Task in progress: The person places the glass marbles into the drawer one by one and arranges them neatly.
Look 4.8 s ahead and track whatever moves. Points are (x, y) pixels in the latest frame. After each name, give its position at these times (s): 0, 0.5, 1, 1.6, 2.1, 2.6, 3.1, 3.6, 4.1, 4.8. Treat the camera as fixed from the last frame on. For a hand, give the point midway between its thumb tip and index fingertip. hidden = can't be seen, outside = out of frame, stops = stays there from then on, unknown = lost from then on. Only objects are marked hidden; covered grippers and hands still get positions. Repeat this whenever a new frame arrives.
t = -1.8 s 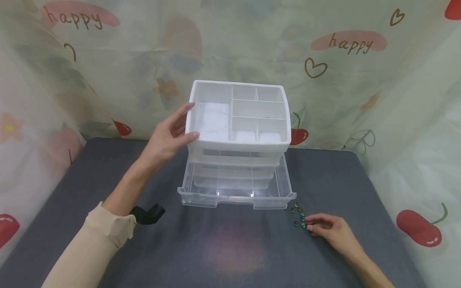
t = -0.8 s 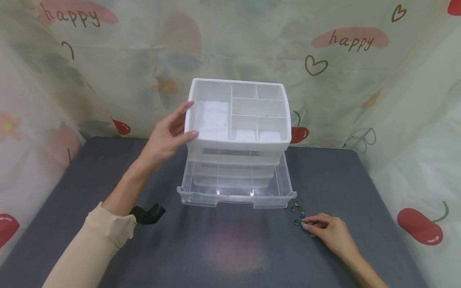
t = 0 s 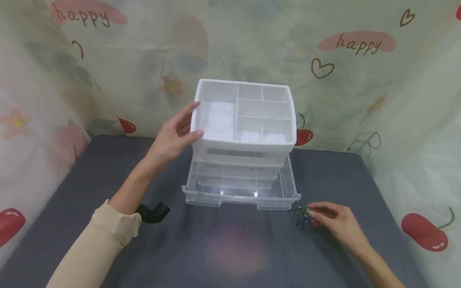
light green glass marble: (308, 211) (307, 197) (306, 180) (296, 164) (287, 159) (270, 157) (254, 159) (240, 162) (234, 168) (235, 173)
right hand: (305, 208) (304, 194) (303, 178) (295, 164) (285, 160) (270, 159) (254, 160) (239, 164) (232, 169) (234, 173)

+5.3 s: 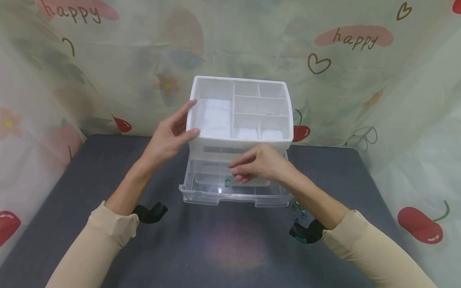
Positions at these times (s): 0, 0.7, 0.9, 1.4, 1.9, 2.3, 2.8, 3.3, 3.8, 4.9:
right hand: (232, 170) (252, 155) (261, 154) (281, 159) (296, 166) (304, 173) (304, 189) (303, 201) (299, 211) (295, 219)

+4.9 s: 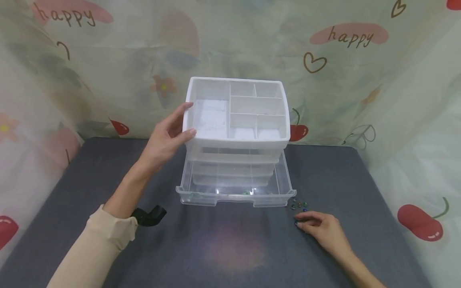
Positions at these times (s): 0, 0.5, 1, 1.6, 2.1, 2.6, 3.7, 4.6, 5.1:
dark blue glass marble: (296, 221) (296, 222) (296, 213) (296, 204) (300, 193) (299, 185) (282, 165) (249, 162) (234, 165)
right hand: (294, 218) (293, 219) (293, 211) (295, 202) (298, 193) (297, 184) (280, 165) (250, 163) (233, 166)

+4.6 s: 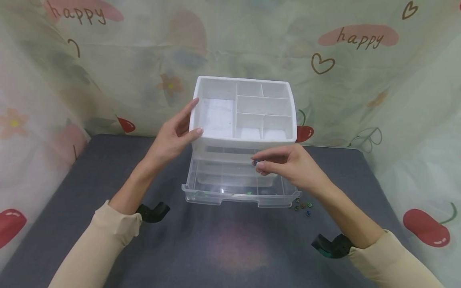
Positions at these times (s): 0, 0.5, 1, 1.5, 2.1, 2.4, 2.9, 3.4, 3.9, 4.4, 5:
dark blue glass marble: (255, 162) (240, 164) (229, 171) (229, 182) (244, 193) stops
right hand: (255, 163) (239, 165) (230, 173) (229, 181) (230, 181) (232, 175) (245, 169) (275, 164) (297, 164) (306, 175) (308, 188)

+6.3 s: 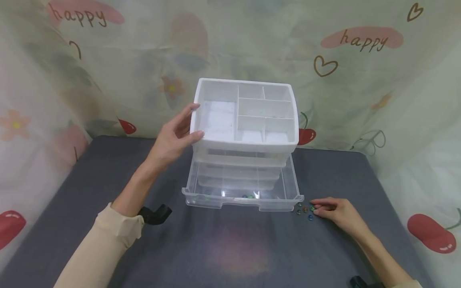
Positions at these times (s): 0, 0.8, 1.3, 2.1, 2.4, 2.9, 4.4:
dark green glass marble: (313, 208) (313, 203) (314, 191) (310, 174) (304, 170) (289, 164) (236, 173)
right hand: (310, 203) (309, 199) (309, 188) (306, 173) (302, 169) (287, 165) (234, 173)

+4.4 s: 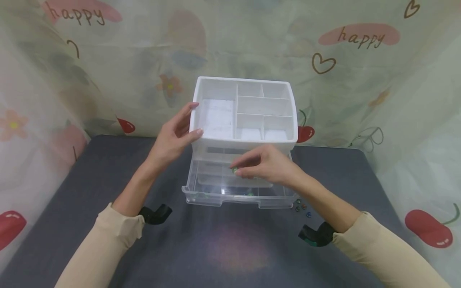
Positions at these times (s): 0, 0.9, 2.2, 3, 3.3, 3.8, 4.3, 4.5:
dark green glass marble: (235, 170) (234, 184) (232, 193) stops
right hand: (233, 171) (234, 183) (249, 167) (290, 163) (300, 169) (307, 181) (307, 196) (306, 200)

